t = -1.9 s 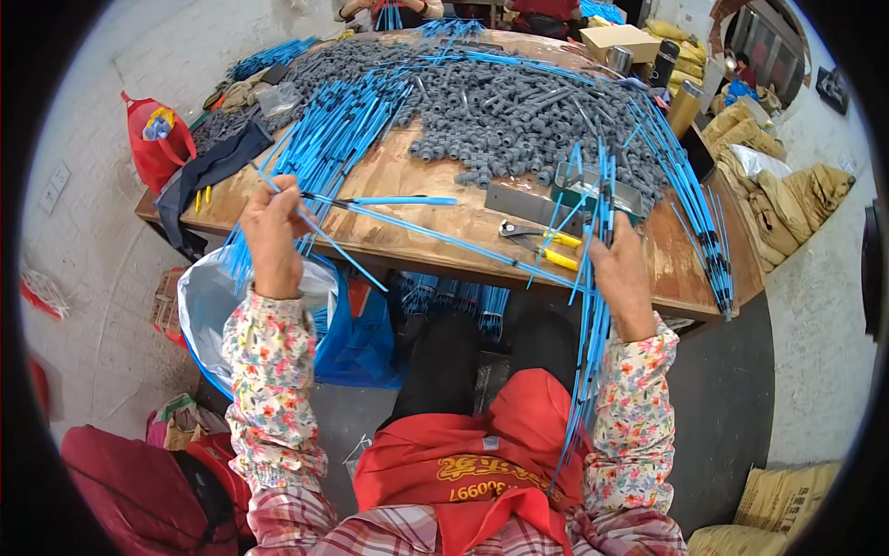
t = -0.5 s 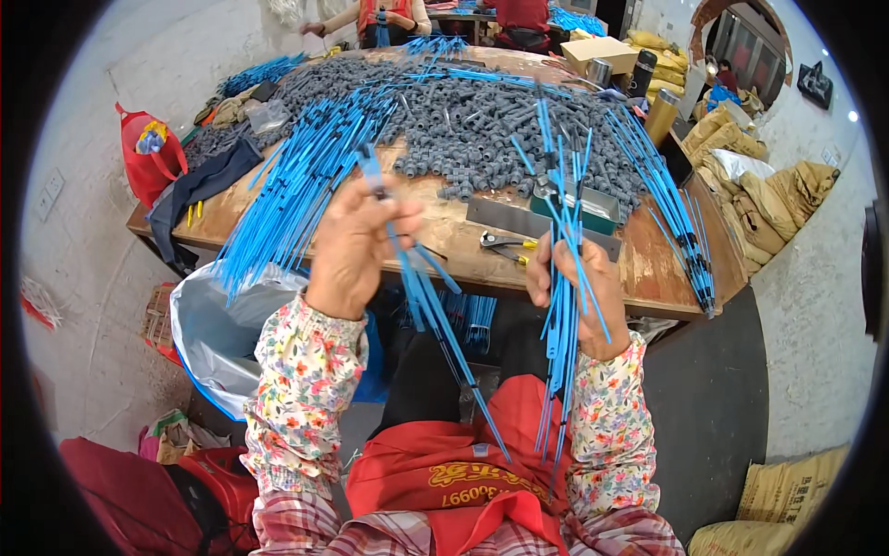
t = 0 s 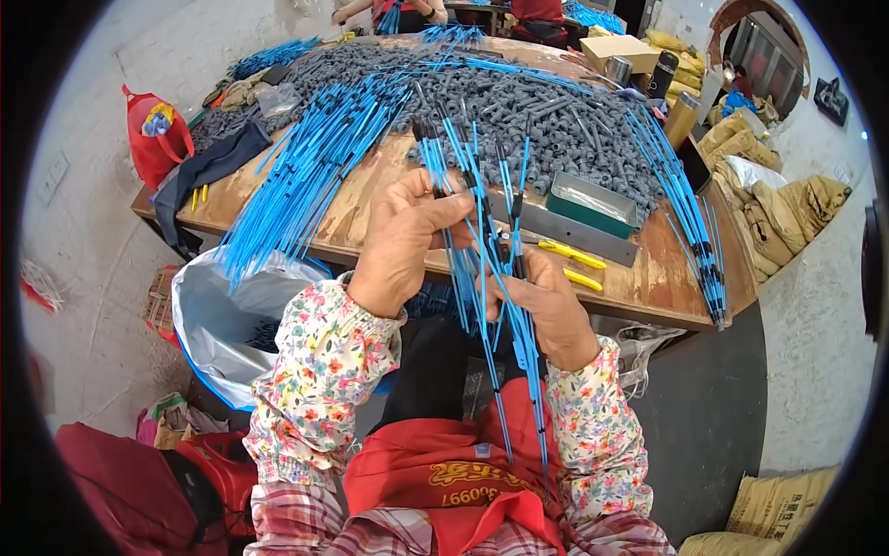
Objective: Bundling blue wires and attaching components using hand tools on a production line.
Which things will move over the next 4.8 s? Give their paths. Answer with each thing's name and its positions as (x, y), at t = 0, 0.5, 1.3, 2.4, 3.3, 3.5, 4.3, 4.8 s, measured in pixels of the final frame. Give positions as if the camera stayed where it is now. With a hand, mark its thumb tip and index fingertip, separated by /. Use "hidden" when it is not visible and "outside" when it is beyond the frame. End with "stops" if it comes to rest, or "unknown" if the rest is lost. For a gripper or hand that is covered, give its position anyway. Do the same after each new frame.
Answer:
bundle of blue ribs with black tips: (458, 264) (450, 265) (458, 267) (456, 261) (432, 261) (456, 262) (381, 237) (340, 250)
loose bunch of blue ribs: (514, 285) (502, 291) (509, 268) (505, 211) (481, 77) (488, 67) (497, 230) (507, 245)
left hand: (464, 198)/(462, 196) (455, 203)/(447, 195) (441, 207)/(437, 199) (460, 215)/(457, 208) (430, 212)/(437, 189) (454, 218)/(463, 195) (357, 165)/(361, 152) (307, 180)/(315, 176)
right hand: (495, 272)/(483, 263) (488, 253)/(472, 257) (473, 218)/(470, 225) (467, 164)/(476, 182) outside outside (461, 193)/(474, 181) (482, 198)/(484, 198)

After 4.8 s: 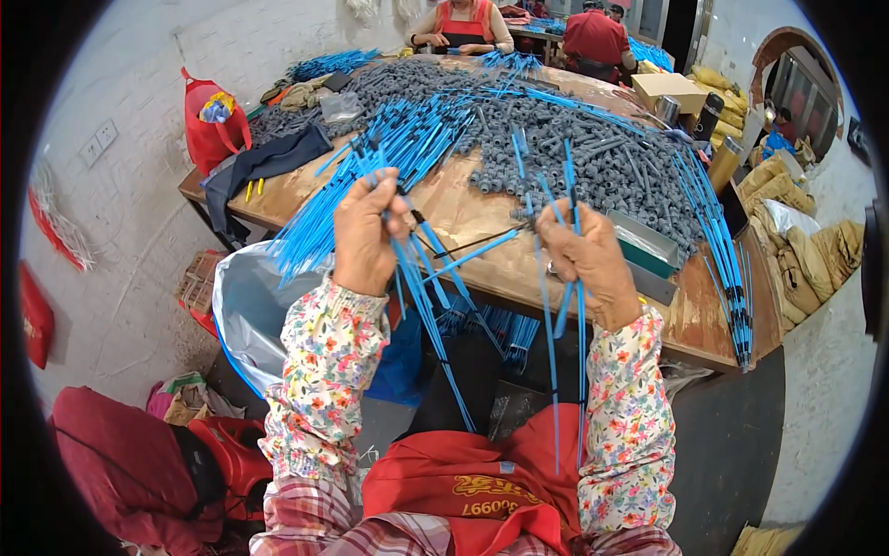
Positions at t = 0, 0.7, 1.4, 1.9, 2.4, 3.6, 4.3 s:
bundle of blue ribs with black tips: (406, 257) (453, 258) (439, 259) (415, 262) (365, 265) (337, 270) (350, 277)
loose bunch of blue ribs: (563, 271) (493, 266) hidden hidden hidden hidden hidden
blue rib with black joints: hidden hidden hidden hidden hidden (421, 201) (467, 202)
blue rib with a hinged arm: hidden hidden hidden hidden hidden (453, 230) (467, 217)
left hand: (382, 187)/(389, 184) (456, 179)/(460, 168) (457, 216)/(448, 193) (403, 210)/(405, 204) (346, 236)/(358, 228) (315, 253)/(320, 239) (325, 246)/(331, 233)
right hand: (546, 225)/(546, 226) (467, 257)/(483, 242) (466, 243)/(481, 217) (436, 249)/(437, 250) (450, 188)/(449, 195) (447, 162)/(450, 167) (488, 152)/(498, 149)

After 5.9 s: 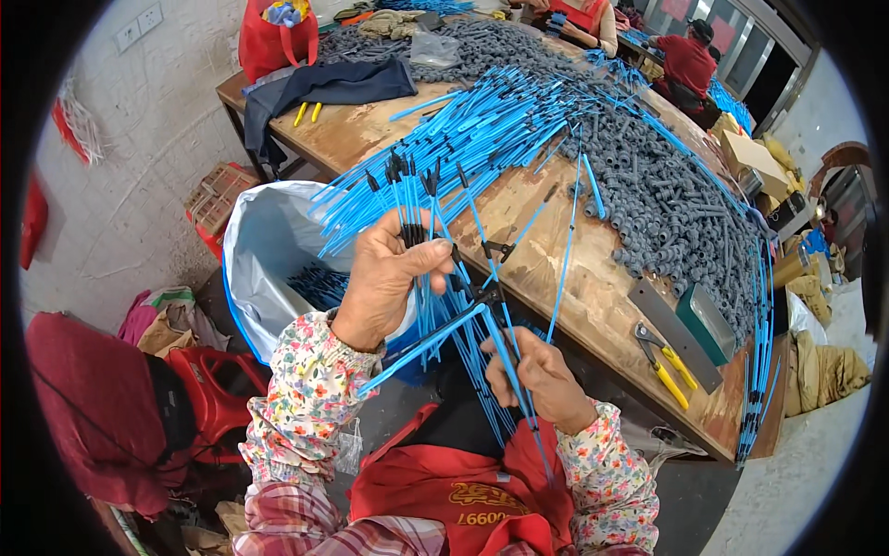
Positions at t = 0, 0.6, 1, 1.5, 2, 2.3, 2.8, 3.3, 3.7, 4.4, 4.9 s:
bundle of blue ribs with black tips: (444, 285) (457, 292) (435, 294) (422, 261) (393, 459) (646, 377) (611, 265) (682, 416) (645, 431) (638, 440) (631, 413)
blue rib with black joints: (503, 327) (527, 318) (681, 299) hidden hidden hidden hidden hidden hidden hidden hidden
yellow-handled cutting pliers: (664, 361) (664, 361) (664, 361) (664, 361) (664, 361) (664, 361) (664, 361) (664, 361) (666, 364) (694, 389) (682, 372)
left hand: (444, 242)/(438, 227) (443, 239)/(446, 227) (403, 231)/(412, 218) (433, 281)/(436, 243) (422, 447)/(443, 490) (636, 425)/(639, 360) (642, 207)/(641, 179) (687, 412)/(693, 384) (639, 448)/(645, 427) (639, 452)/(647, 441) (630, 423)/(639, 418)
right hand: (524, 349)/(490, 355) (515, 259)/(512, 274) (710, 261)/(701, 255) (455, 320)/(466, 282) (566, 351)/(567, 345) (591, 371)/(585, 368) (625, 397)/(617, 394) (675, 380)/(697, 367) (654, 380)/(674, 359) (675, 397)/(689, 385) (700, 349)/(704, 342)

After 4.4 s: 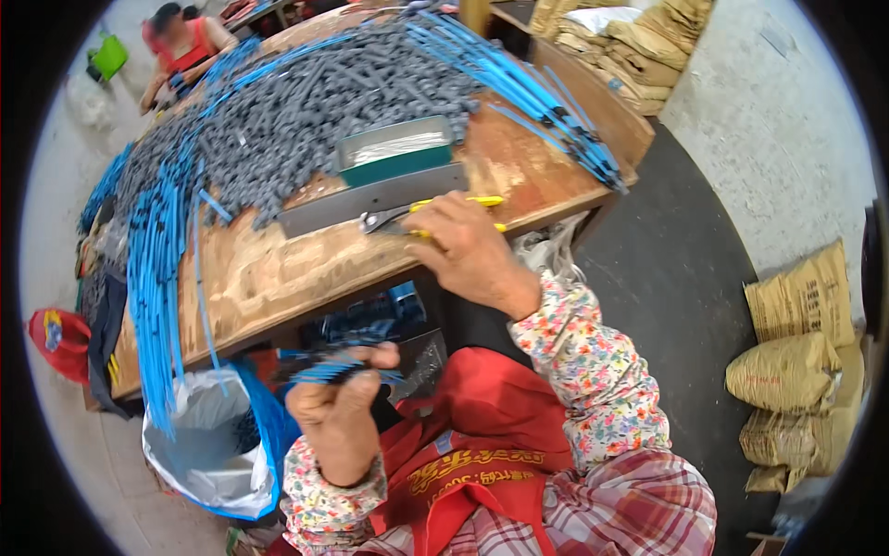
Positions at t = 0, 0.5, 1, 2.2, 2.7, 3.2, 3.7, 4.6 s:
bundle of blue ribs with black tips: (340, 368) (348, 335) (352, 289) stops
yellow-handled cutting pliers: (424, 220) (324, 242) stops
thin metal wire: hidden hidden hidden (340, 211) (333, 210) (322, 210) (317, 212) (311, 216)
left hand: (365, 372)/(360, 355) (359, 341)/(364, 327) (360, 277)/(364, 262) (360, 266)/(364, 256) (363, 265)/(367, 254) (362, 266)/(367, 253) (359, 263)/(366, 251) (352, 260)/(364, 254)
right hand: (421, 247)/(416, 223) (396, 181)/(396, 171) (399, 143)/(403, 141) (366, 211)/(354, 201) (369, 211)/(350, 198) (350, 210)/(330, 197) (348, 202)/(324, 197) (340, 201)/(320, 202)

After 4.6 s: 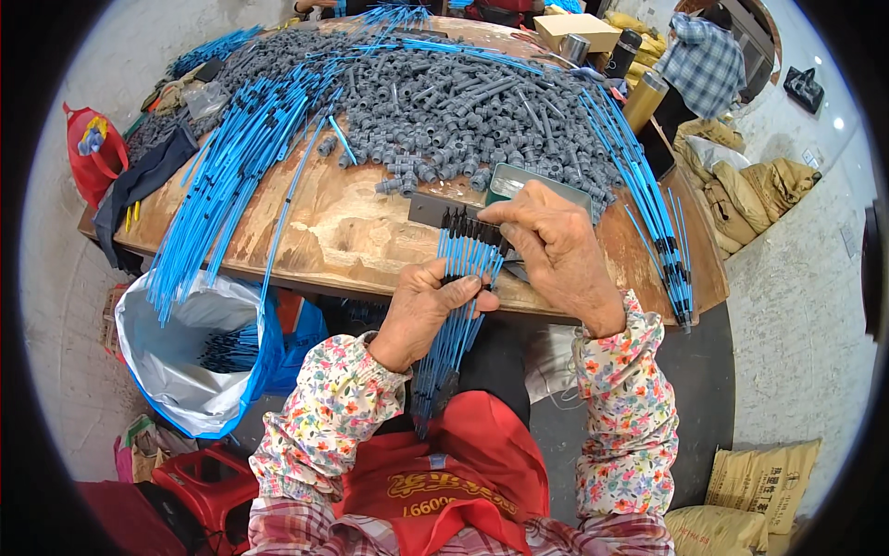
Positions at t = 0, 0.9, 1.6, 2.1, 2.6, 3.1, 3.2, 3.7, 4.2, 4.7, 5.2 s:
thin metal wire: (476, 222) (460, 221) (460, 220) (449, 201) (511, 192) hidden hidden hidden hidden hidden hidden
thin metal wire: hidden hidden hidden hidden hidden hidden hidden hidden hidden (524, 195) (510, 248)
left hand: (478, 277)/(486, 277) (465, 266)/(480, 279) (464, 270)/(478, 282) (469, 283)/(478, 283) (468, 294)/(476, 281) stops
right hand: (509, 227)/(493, 216) (500, 228)/(476, 217) (497, 223)/(480, 216) (467, 221)/(456, 180) (528, 201)/(529, 188) (545, 180)/(544, 180) (539, 188)/(539, 186) (538, 189)/(541, 195) (542, 193)/(540, 188) (554, 197)/(548, 193) (545, 252)/(537, 239)

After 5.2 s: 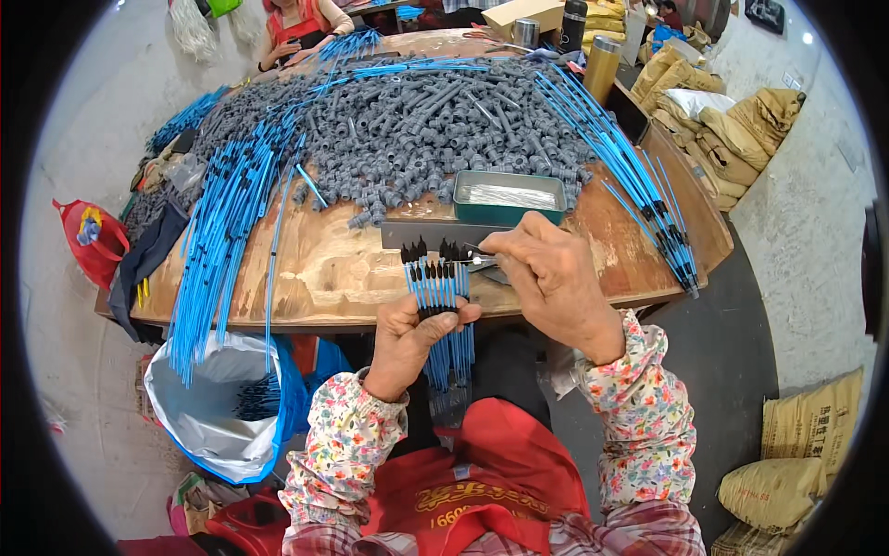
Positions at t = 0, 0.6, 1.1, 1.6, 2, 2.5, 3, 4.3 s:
right hand: (506, 254)/(494, 243) (506, 261)/(490, 246) (498, 248)/(482, 236) (497, 251)/(469, 235) (500, 259)/(472, 240) (504, 262)/(479, 240) (495, 256)/(471, 238) (506, 269)/(479, 252)

